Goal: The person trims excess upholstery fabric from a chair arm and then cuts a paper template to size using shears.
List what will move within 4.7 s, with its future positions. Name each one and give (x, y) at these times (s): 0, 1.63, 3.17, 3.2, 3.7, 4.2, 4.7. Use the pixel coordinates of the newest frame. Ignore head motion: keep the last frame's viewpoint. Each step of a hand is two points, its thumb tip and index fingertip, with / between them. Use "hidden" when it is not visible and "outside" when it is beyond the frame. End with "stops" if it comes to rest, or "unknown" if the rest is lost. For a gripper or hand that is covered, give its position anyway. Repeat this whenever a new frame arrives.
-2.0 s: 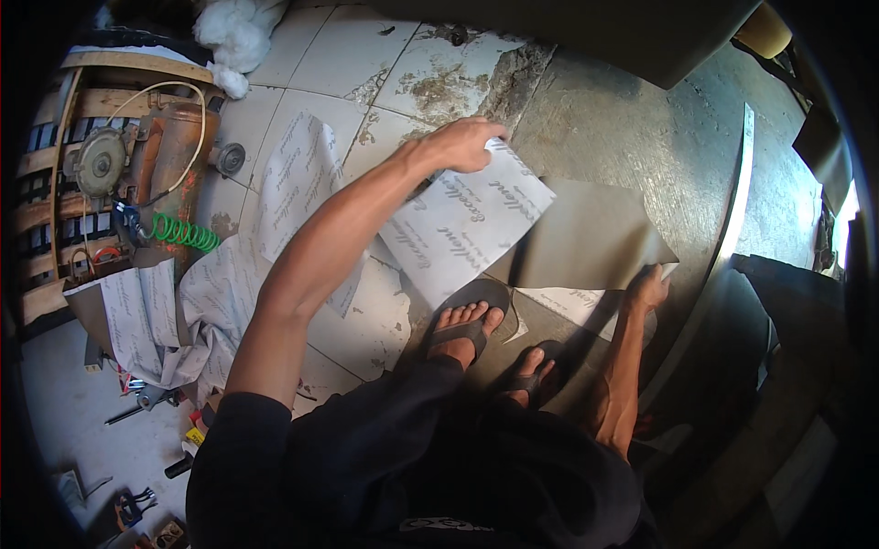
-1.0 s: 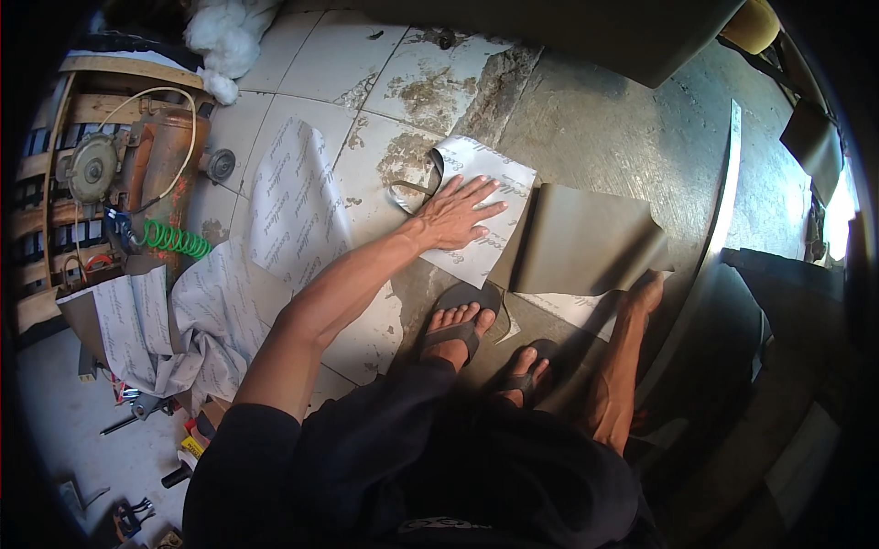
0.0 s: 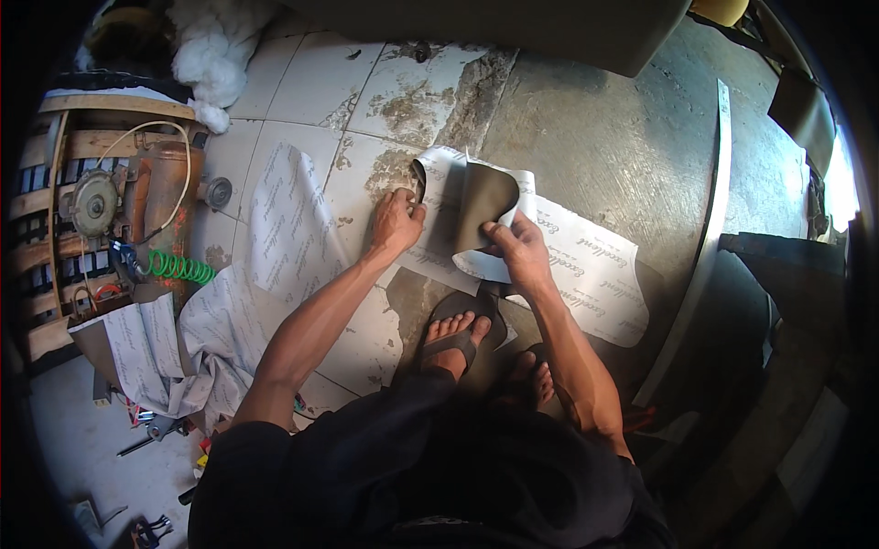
rectangular olive upholstery sheet with white printed backing: (291, 224) (291, 224) (583, 244) (585, 243) (636, 252) (629, 196) (568, 232)
curved olive upholstery piece: (488, 213) (628, 278) (626, 346) stops
olive fabric offcut with white printed backing: (437, 206) (242, 292) stops
left hand: (425, 205)/(413, 196) (464, 278)/(451, 246) (495, 250)/(483, 229) (495, 247)/(484, 227) (548, 257)/(558, 247) (503, 172)/(521, 163) (474, 249)/(476, 243)
right hand: (496, 224)/(490, 211) (775, 354)/(779, 339) (627, 276)/(638, 270) (628, 275)/(637, 268) (585, 270)/(589, 228) (718, 265)/(721, 250) (630, 309)/(631, 298)

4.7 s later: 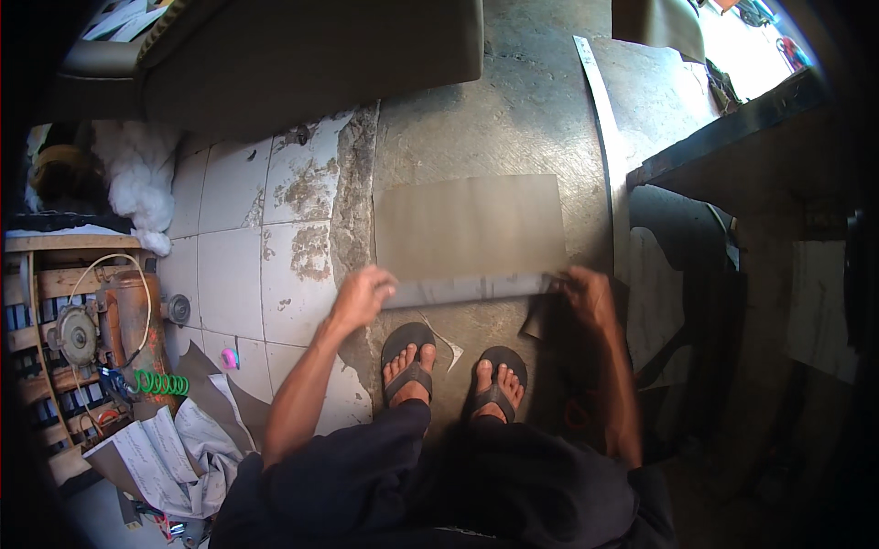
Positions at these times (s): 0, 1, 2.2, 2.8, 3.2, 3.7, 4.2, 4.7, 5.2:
rectangular olive upholstery sheet with white printed backing: (470, 240) (473, 219) (465, 216) stops
curved template piece with white printed backing: (657, 295) (657, 295) (657, 295) (665, 293) (598, 303) (549, 307) (535, 305) (497, 207) (469, 216)
curved olive upholstery piece: (556, 323) (556, 323) (572, 304) (550, 306) (493, 296) hidden hidden hidden hidden
left hand: (393, 289)/(394, 282) (449, 254)/(450, 239) (518, 295)/(509, 280) (478, 306)/(472, 300) (458, 290)/(452, 282) (464, 295)/(456, 293) (467, 292)/(457, 285) (386, 229)/(387, 226) (384, 245)/(378, 243)
right hand: (560, 283)/(558, 273) (638, 323)/(662, 320) (632, 304)/(639, 302) (626, 299)/(629, 297) (547, 333)/(549, 325) (599, 330)/(621, 328) (602, 330)/(613, 333) (565, 203)/(571, 203) (540, 220)/(551, 216)

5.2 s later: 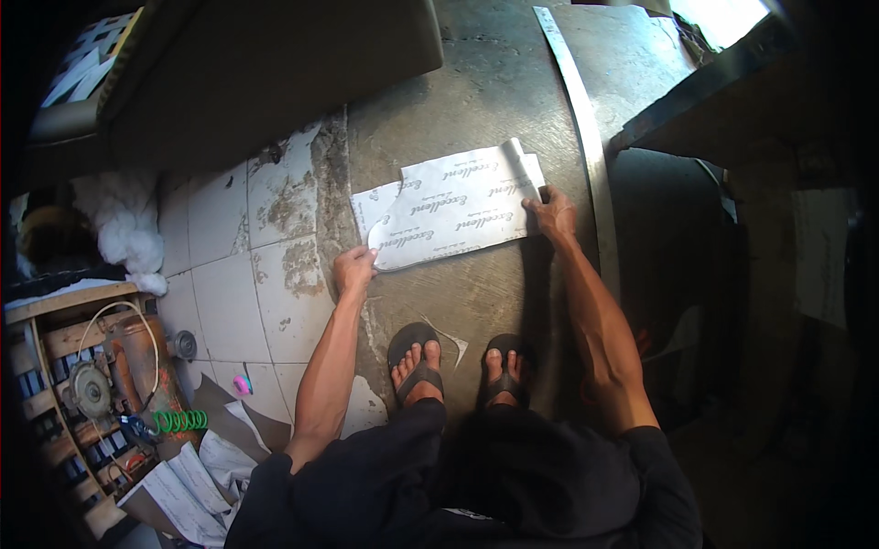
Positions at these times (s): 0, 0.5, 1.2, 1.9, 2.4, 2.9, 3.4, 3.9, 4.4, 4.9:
rectangular olive upholstery sheet with white printed backing: (374, 207) (374, 207) (374, 207) (462, 211) (463, 207) (483, 222) (481, 224) (479, 225) (479, 223) (473, 269)
curved template piece with white printed backing: (453, 207) (449, 206) (331, 223) (245, 275) stops
left hand: (374, 250)/(368, 249) (378, 246)/(373, 252) (244, 266)/(243, 257) (401, 200)/(394, 182) (403, 219)/(390, 207) (465, 281)/(464, 286) (477, 279)/(479, 279) (396, 260)/(394, 265) (404, 191)/(407, 180) (392, 241)/(395, 228)
right hand: (526, 200)/(536, 194) (522, 198)/(532, 192) (547, 226)/(560, 216) (544, 225)/(550, 228) (538, 194)/(554, 188) (521, 227)/(529, 223) (499, 244)/(520, 219) (562, 252)/(565, 252) (565, 217)/(564, 209) (562, 277)/(551, 265)

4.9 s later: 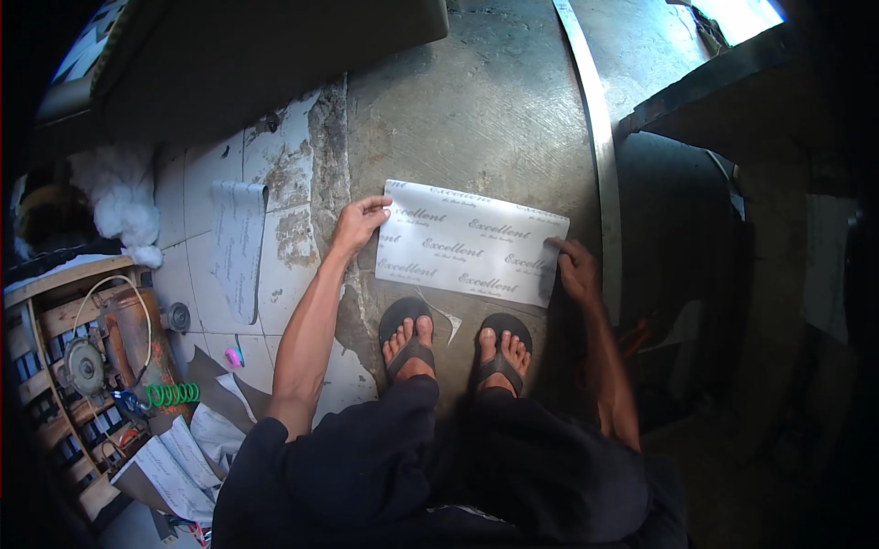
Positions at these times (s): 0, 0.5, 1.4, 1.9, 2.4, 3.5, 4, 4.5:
rectangular olive upholstery sheet with white printed backing: (470, 244) (550, 232) stops
curved template piece with white printed backing: (236, 247) (236, 247) (388, 220) (450, 238) stops
left hand: (387, 212)/(392, 199) (368, 206)/(358, 192) (409, 263)/(412, 256) (477, 297)/(482, 287) (367, 260)/(349, 254) (364, 257)/(353, 258) (370, 268)/(362, 275) (368, 264)/(358, 261)
right hand: (562, 258)/(552, 245) (554, 259)/(554, 249) (541, 253)/(526, 241) (533, 262)/(536, 254) (527, 258)/(529, 262) (532, 258)/(533, 260) stops

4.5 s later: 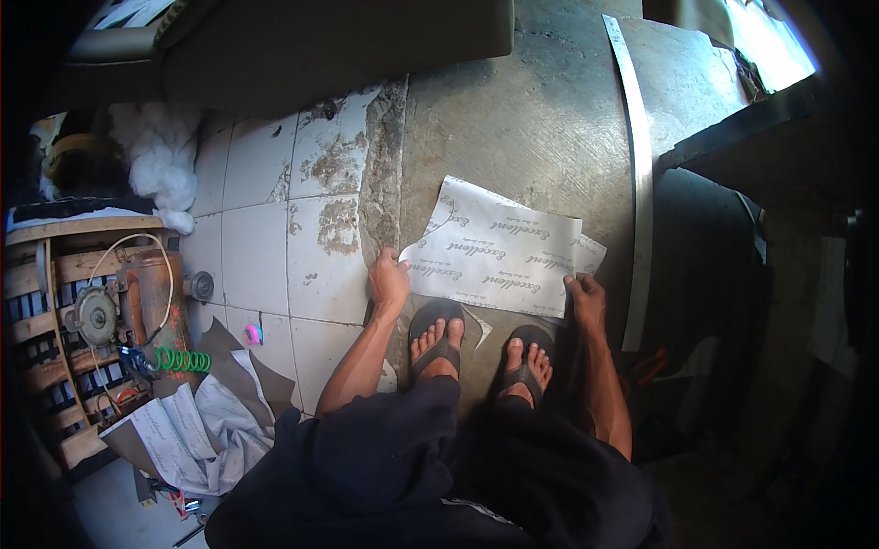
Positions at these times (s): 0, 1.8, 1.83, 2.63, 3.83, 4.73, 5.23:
rectangular olive upholstery sheet with white printed backing: (591, 254) (591, 254) (591, 254) (512, 243) (524, 211) (505, 226) (514, 226)
curved template piece with white printed backing: (494, 251) (302, 212) stops
left hand: (405, 263)/(396, 258) (370, 268)/(357, 253) (395, 262)/(382, 248) (509, 284)/(519, 273) (485, 185)/(477, 184) (462, 199)/(457, 194) (480, 202)/(469, 179)
right hand: (569, 278)/(567, 279) (572, 289)/(585, 280) (578, 287)/(593, 280) (577, 275)/(584, 268) (506, 272)/(501, 253) (542, 286)/(541, 262) (538, 285)/(544, 263)

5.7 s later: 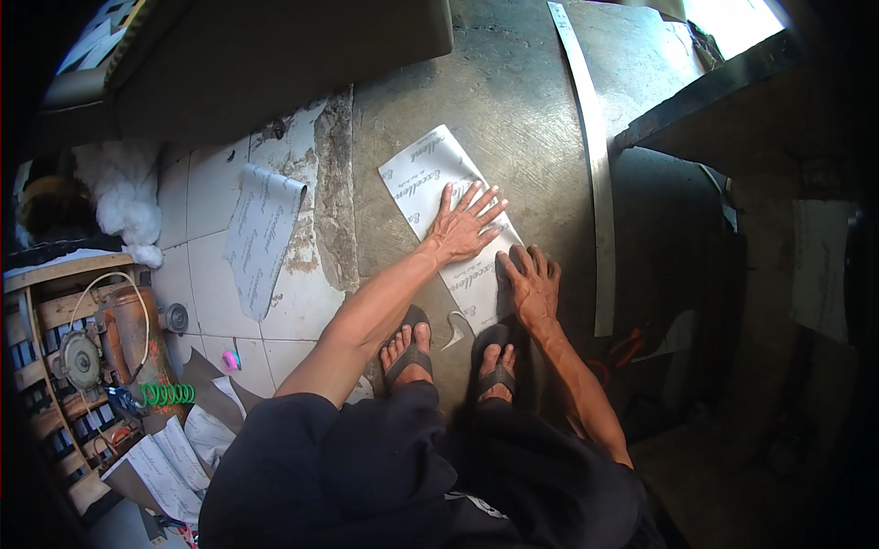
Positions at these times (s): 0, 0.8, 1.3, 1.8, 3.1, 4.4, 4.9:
rectangular olive upholstery sheet with white printed backing: (453, 226) (458, 229) (458, 229) (458, 229) (458, 229) (540, 75) (510, 203)
left hand: (497, 232)/(504, 202) (464, 174)/(459, 142) (459, 166)/(453, 131) (467, 156)/(457, 124) (442, 196)/(419, 167) (448, 98)/(460, 84) (468, 285)/(473, 281)
right hand: (510, 277)/(504, 254) (473, 277)/(490, 244) (456, 233)/(477, 206) (522, 307)/(543, 282) (542, 300)/(552, 282) (658, 127)/(649, 98) (581, 372)/(594, 354)

